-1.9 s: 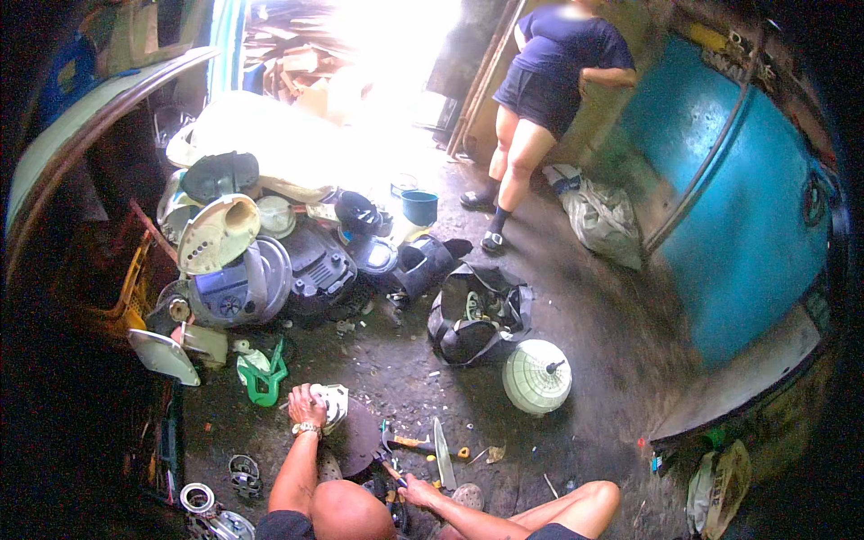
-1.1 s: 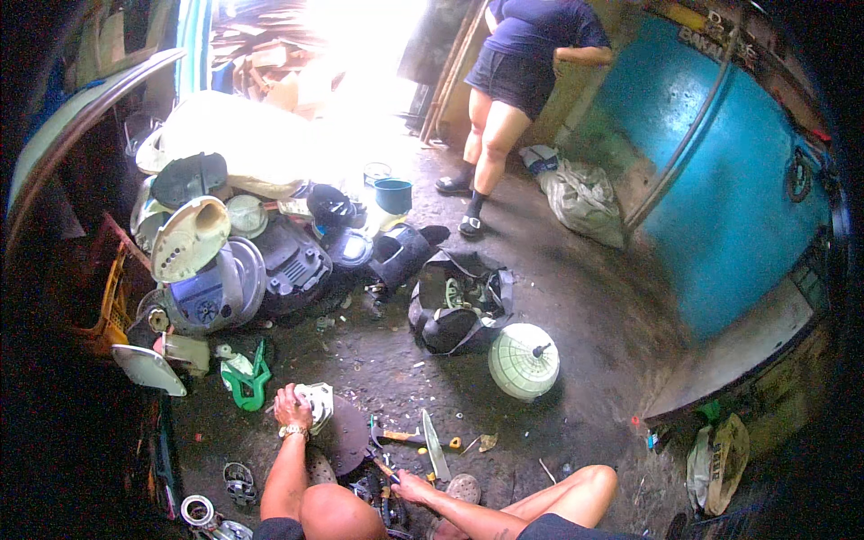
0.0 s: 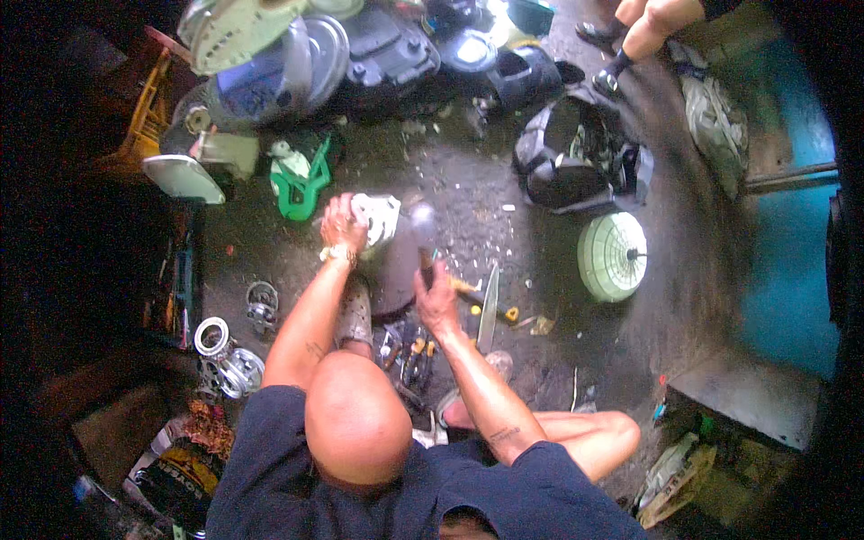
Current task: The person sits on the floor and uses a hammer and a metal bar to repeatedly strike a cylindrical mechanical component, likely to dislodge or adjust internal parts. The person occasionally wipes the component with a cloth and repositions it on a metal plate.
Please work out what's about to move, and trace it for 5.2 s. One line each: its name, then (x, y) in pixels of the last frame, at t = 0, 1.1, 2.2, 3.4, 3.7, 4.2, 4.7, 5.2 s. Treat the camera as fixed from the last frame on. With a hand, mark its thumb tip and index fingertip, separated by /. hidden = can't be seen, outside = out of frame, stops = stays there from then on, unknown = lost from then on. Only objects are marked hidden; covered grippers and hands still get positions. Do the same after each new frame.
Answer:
claw hammer with yellow and black handle: (425, 250) (519, 227) (431, 249) (418, 270) (563, 315) (535, 335) (508, 268) (444, 252)
silver cylindrical electric motor: (374, 223) (366, 218) (361, 215) (348, 237) stops
left hand: (356, 208)/(351, 195) (345, 205)/(342, 192) (342, 202)/(337, 189) (332, 202)/(341, 208) (331, 186)/(334, 199) (330, 209)/(332, 209) stops
right hand: (421, 274)/(433, 259) (445, 232)/(463, 217) (420, 288)/(426, 270) (409, 309)/(418, 295) (475, 305)/(496, 279) (460, 333)/(459, 300) (423, 308)/(440, 286) (416, 299)/(426, 288)

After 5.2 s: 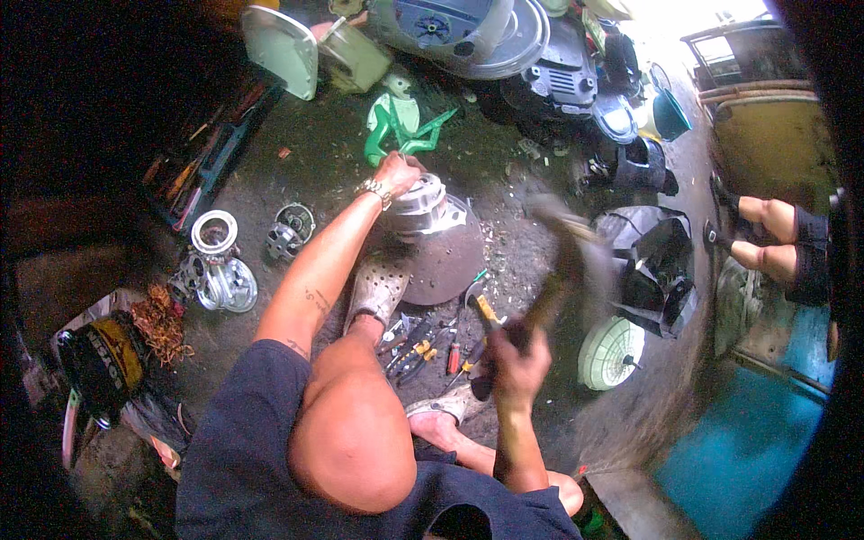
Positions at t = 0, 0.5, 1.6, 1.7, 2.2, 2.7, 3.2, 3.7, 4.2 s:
claw hammer with yellow and black handle: (544, 304) (482, 303) (445, 327) (443, 328) (441, 329) (463, 319) (457, 323) (462, 272) (460, 277)
silver cylindrical electric motor: (420, 208) (419, 204) (415, 203) (415, 209) (434, 229) (423, 211) (438, 231) (437, 213) (443, 219)
left hand: (415, 172)/(422, 172) (418, 170)/(423, 171) (410, 171)/(418, 170) (410, 178)/(421, 177) (443, 209)/(451, 208) (426, 186)/(429, 171) (427, 212)/(437, 192) (428, 186)/(430, 172) (448, 198)/(445, 182)
right hand: (496, 330)/(507, 324) (460, 332)/(463, 326) (436, 359)/(455, 350) (433, 359)/(452, 350) (434, 360)/(448, 349) (439, 344)/(449, 333) (438, 344)/(449, 332) (447, 296)/(461, 291) (441, 305)/(445, 299)

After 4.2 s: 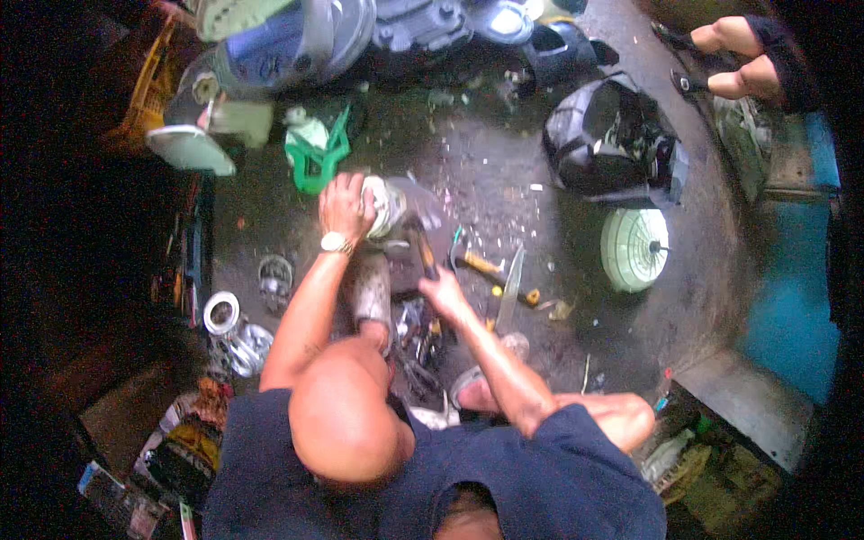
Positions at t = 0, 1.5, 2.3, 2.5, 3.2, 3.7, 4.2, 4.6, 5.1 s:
claw hammer with yellow and black handle: (424, 248) (456, 256) (561, 232) (437, 250) (435, 276) (474, 240) (470, 292) (432, 249) (464, 284)
silver cylindrical electric motor: (377, 208) (336, 198) (363, 210) (368, 207) (375, 214) (365, 204) (362, 201) (355, 203) (353, 205)
left hand: (370, 188)/(361, 176) (308, 170)/(305, 174) (339, 174)/(347, 178) (346, 174)/(351, 178) (363, 180)/(361, 177) (350, 167)/(347, 168) (349, 166)/(347, 170) stops
right hand: (419, 282)/(424, 275) (447, 287)/(448, 281) (464, 260)/(480, 228) (433, 279)/(438, 262) (435, 313)/(435, 303) (442, 274)/(445, 265) (458, 323)/(462, 319) (451, 283)/(453, 268) (457, 311)/(465, 308)

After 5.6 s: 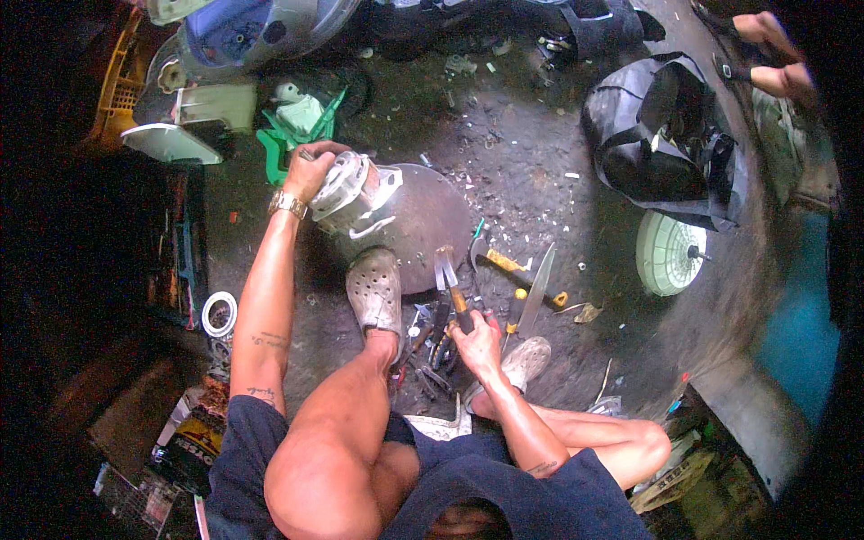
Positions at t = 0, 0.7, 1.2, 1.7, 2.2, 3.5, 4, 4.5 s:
claw hammer with yellow and black handle: (456, 297) (465, 295) (453, 298) (468, 277) (467, 277) (449, 244) (452, 241) (665, 356)
silver cylindrical electric motor: (352, 193) (361, 183) (387, 177) (404, 184) (409, 184) (407, 211) (397, 202) (407, 203)
left hand: (331, 156)/(346, 151) (324, 155)/(328, 156) (369, 159)/(339, 149) (389, 160)/(377, 143) (391, 160)/(380, 149) (383, 184)/(380, 170) (366, 176)/(360, 165) (380, 181)/(373, 167)
right hand: (453, 327)/(470, 314) (467, 326)/(482, 317) (465, 331)/(478, 317) (461, 309)/(470, 298) (462, 310)/(475, 295) (444, 272)/(455, 265) (449, 266)/(458, 262) (589, 321)/(589, 287)

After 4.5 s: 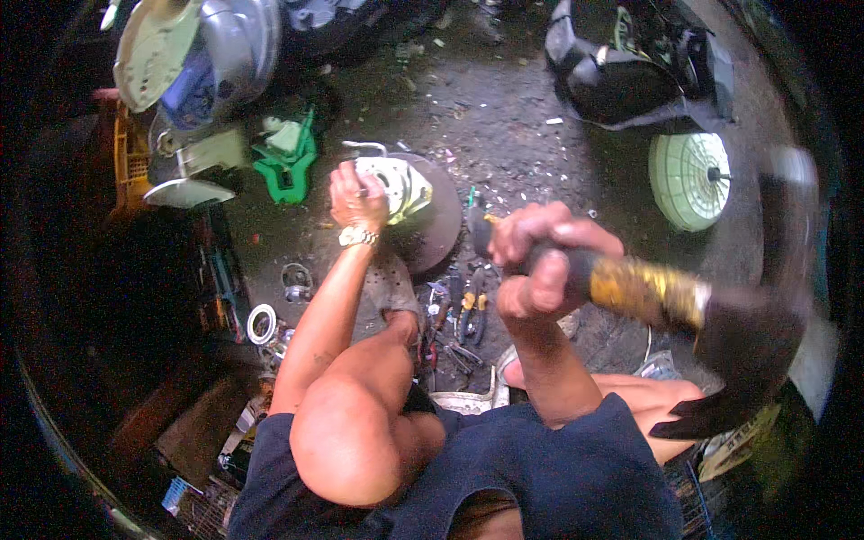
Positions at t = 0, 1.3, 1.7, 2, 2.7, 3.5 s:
claw hammer with yellow and black handle: (648, 292) (449, 190) (556, 223) (431, 197) (440, 210) (430, 184)
silver cylindrical electric motor: (391, 190) (381, 192) (381, 190) (379, 184) (367, 191) (372, 194)
left hand: (361, 177)/(353, 166) (354, 174)/(344, 165) (353, 172)/(341, 167) (355, 163)/(342, 159) (342, 174)/(332, 167) (349, 177)/(343, 168)
right hand: (531, 260)/(530, 224) (438, 216)/(454, 202) (472, 230)/(474, 227) (427, 228)/(445, 216) (436, 239)/(453, 220) (422, 215)/(444, 199)

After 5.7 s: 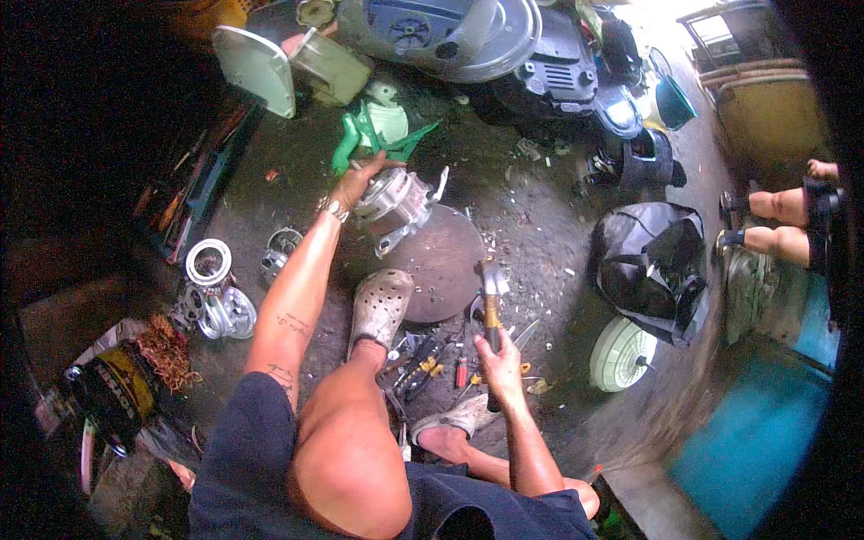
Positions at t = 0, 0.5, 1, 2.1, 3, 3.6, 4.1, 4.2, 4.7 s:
claw hammer with yellow and black handle: (491, 313) (443, 324) (494, 297) (460, 329) (608, 392) (607, 397) (484, 358) (473, 363) (435, 355)
silver cylindrical electric motor: (394, 207) (389, 227) (386, 238) (361, 243) (372, 247) (365, 253) (366, 251) (368, 239) (389, 227)
left hand: (383, 151)/(399, 169) (380, 172)/(398, 189) (376, 192)/(389, 199) (352, 199)/(364, 205) (380, 199)/(385, 212) (370, 206)/(374, 220) (357, 205)/(359, 218) (348, 198)/(353, 209) (360, 239)/(339, 230)
right hand: (479, 338)/(489, 340) (439, 357)/(457, 347) (469, 334)/(478, 328) (452, 354)/(465, 355) (532, 367)/(529, 341) (545, 382)/(527, 368) (469, 376)/(480, 374) (463, 383)/(475, 380) (430, 382)/(448, 376)

